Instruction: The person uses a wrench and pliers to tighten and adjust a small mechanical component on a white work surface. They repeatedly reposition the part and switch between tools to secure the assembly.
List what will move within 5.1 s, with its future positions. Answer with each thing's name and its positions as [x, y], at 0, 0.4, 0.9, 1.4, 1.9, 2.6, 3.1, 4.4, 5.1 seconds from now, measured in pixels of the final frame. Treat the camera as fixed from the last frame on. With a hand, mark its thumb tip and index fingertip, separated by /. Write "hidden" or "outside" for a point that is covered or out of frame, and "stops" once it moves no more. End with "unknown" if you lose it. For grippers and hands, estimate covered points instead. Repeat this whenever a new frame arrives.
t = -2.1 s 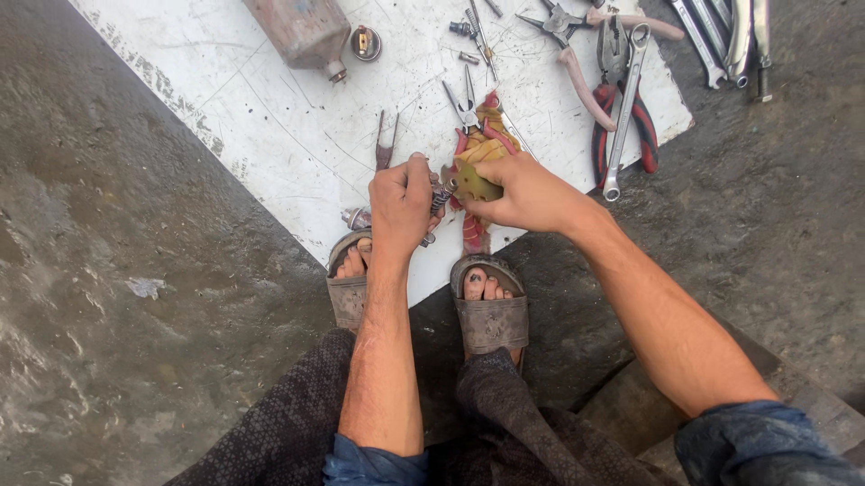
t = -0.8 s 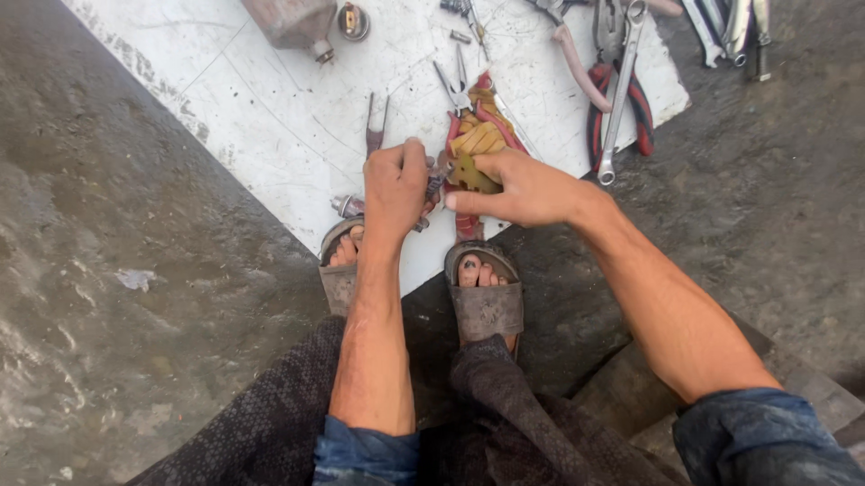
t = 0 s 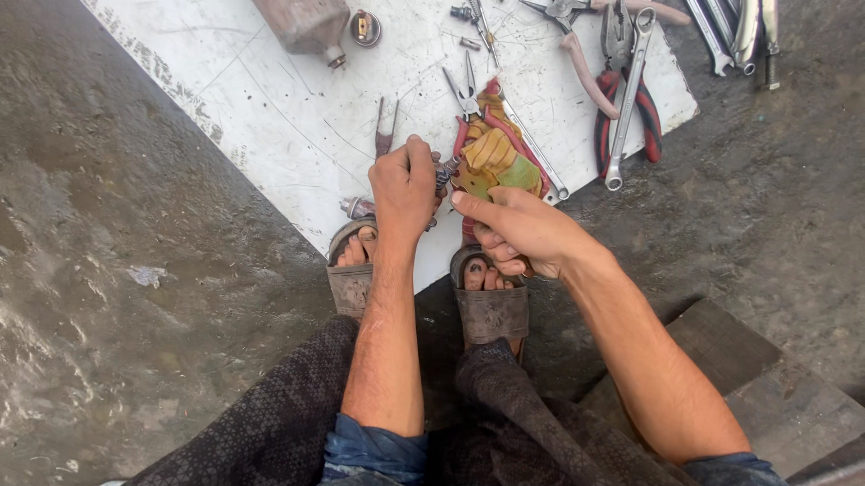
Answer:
flat brass-colored notched wrench: [480, 192] [485, 213] [485, 194] [481, 179] [489, 185] [483, 190] [482, 165] [479, 198] [479, 190]
left hand: [409, 143]/[432, 184] [408, 137]/[431, 185] [419, 148]/[436, 193] [427, 151]/[438, 200] [416, 146]/[436, 189] [414, 144]/[430, 189] [422, 150]/[434, 195] [409, 142]/[429, 191] [431, 136]/[434, 184]
right hand: [450, 194]/[473, 222] [450, 181]/[469, 213] [470, 212]/[494, 221] [473, 205]/[505, 202] [479, 215]/[485, 225] [462, 209]/[484, 222] [477, 201]/[512, 198] [445, 211]/[468, 231] [456, 208]/[476, 218]

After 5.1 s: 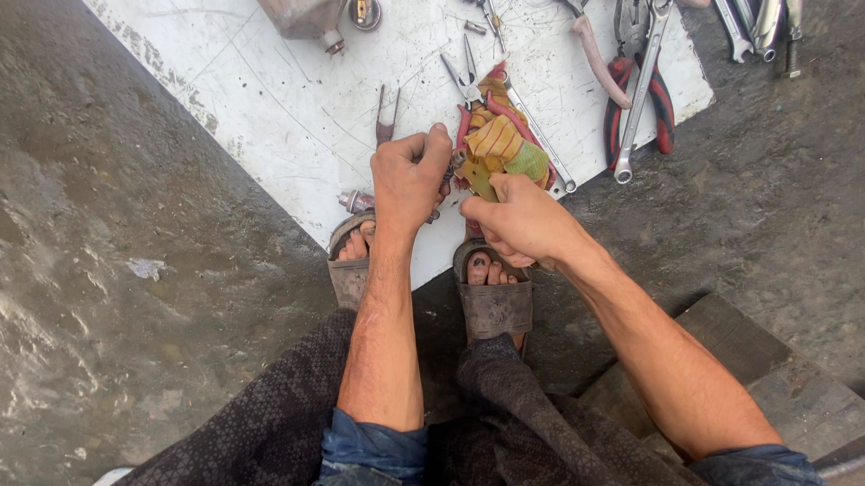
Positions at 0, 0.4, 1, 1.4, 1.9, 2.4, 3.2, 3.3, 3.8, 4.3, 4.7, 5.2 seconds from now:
flat brass-colored notched wrench: [481, 182] [477, 165] [483, 178] [484, 186] [478, 175] [482, 173] [484, 176] [485, 171] [479, 167] stops
left hand: [431, 125]/[434, 175] [437, 134]/[446, 173] [421, 124]/[431, 172] [429, 122]/[433, 175] [438, 124]/[434, 177] [444, 131]/[451, 182] [429, 126]/[431, 173] stops
right hand: [457, 201]/[477, 211] [460, 187]/[494, 191] [454, 196]/[474, 216] [457, 196]/[474, 216] [452, 193]/[476, 214] [474, 189]/[489, 200] [469, 180]/[480, 198] [465, 174]/[473, 195] [456, 168]/[467, 189] [460, 175]/[469, 191] [457, 176]/[472, 191] [452, 175]/[474, 185]

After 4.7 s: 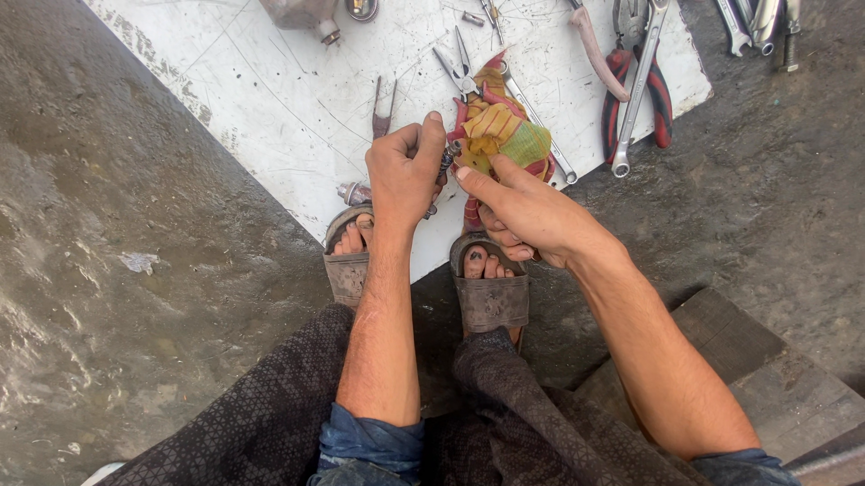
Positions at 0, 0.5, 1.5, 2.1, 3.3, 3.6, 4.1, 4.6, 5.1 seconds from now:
flat brass-colored notched wrench: [477, 162] [473, 163] [489, 169] [471, 173] [482, 165] [481, 165] [476, 173] [468, 145] [483, 141]
right hand: [455, 167]/[471, 183] [451, 166]/[473, 177] [476, 191]/[485, 193] [443, 179]/[471, 205] [462, 187]/[484, 206] [462, 183]/[484, 200] [458, 177]/[474, 203] [457, 165]/[493, 166] [470, 162]/[485, 165]

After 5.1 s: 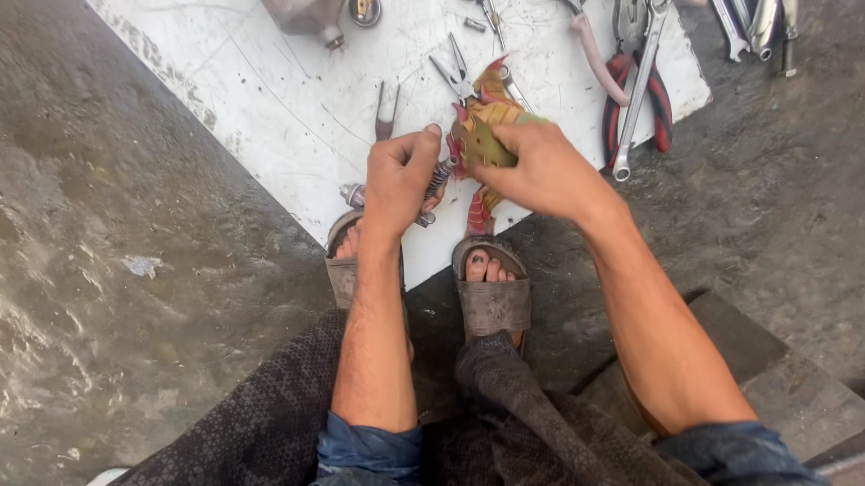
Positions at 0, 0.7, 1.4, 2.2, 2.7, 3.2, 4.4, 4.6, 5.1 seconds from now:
flat brass-colored notched wrench: [484, 147] [481, 171] [474, 166] [484, 170] [480, 175] [479, 153] [477, 174] [480, 171] [474, 160]
right hand: [471, 167]/[486, 170] [463, 189]/[487, 214] [468, 185]/[486, 191] [456, 196]/[483, 208] [459, 188]/[477, 212] [471, 178]/[478, 176] [452, 189]/[473, 219] [453, 183]/[470, 213] [469, 178]/[478, 184]

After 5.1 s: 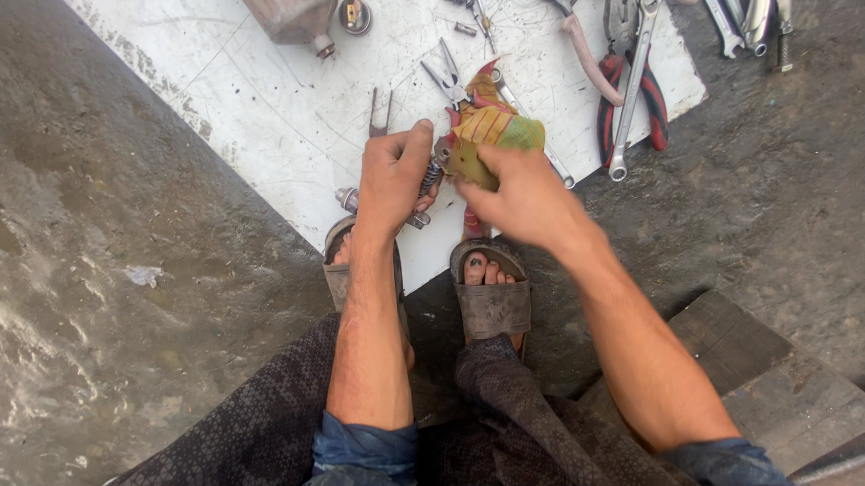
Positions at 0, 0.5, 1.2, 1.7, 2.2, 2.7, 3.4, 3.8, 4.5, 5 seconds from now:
metal spray gun body: [427, 180] [413, 164] [375, 68] outside outside [323, 8] [321, 86] [380, 94] [383, 93] [405, 98]
flat brass-colored notched wrench: [469, 163] [510, 145] [513, 159] stops
small silver threaded fitting: hidden [422, 135] [494, 64] outside outside [494, 18] [459, 103] [486, 47] [496, 19] [492, 29]
left hand: [426, 121]/[432, 179] [397, 100]/[416, 162] outside/[421, 50] outside outside outside/[428, 12] [436, 34]/[401, 99] outside/[405, 79] [444, 3]/[402, 111] outside/[422, 90]
right hand: [465, 182]/[474, 188] [491, 175]/[516, 157] [495, 40]/[512, 106] outside/[523, 47] outside/[515, 12] [487, 32]/[491, 56] [458, 120]/[446, 107] [485, 69]/[490, 33] [497, 37]/[491, 11] [489, 52]/[492, 43]

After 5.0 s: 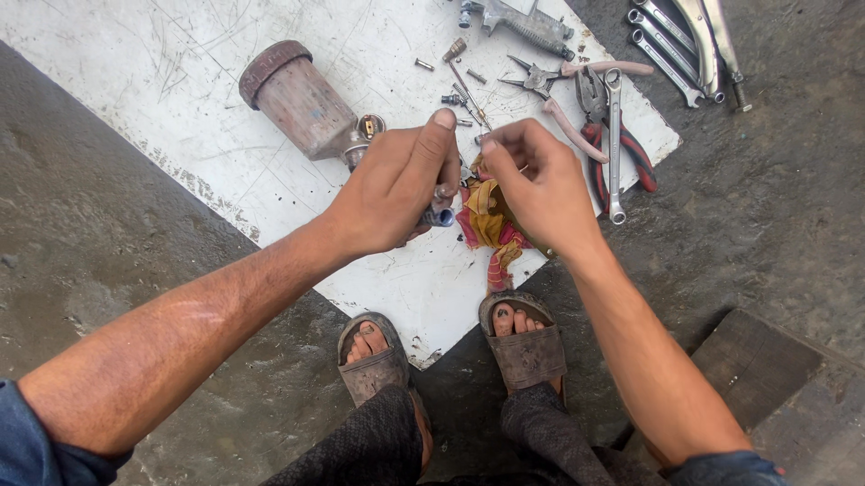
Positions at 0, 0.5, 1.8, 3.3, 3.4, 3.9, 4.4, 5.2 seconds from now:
metal spray gun body: [430, 209] [328, 188] [326, 195] [327, 197] [327, 197] [324, 189] [319, 183] [322, 181]
small silver threaded fitting: [486, 132] [485, 152] stops
left hand: [449, 122]/[442, 200] [470, 141]/[452, 164] [464, 155]/[447, 179] [465, 162]/[447, 183] [465, 164]/[449, 186] [468, 153]/[442, 165] [463, 135]/[439, 151] [466, 139]/[441, 152]
right hand: [488, 151]/[488, 141] [482, 213]/[470, 208] [482, 231]/[476, 213] [489, 213]/[481, 245] [483, 220]/[474, 235] [477, 218]/[481, 214] [476, 207]/[476, 197] [480, 191]/[496, 219]

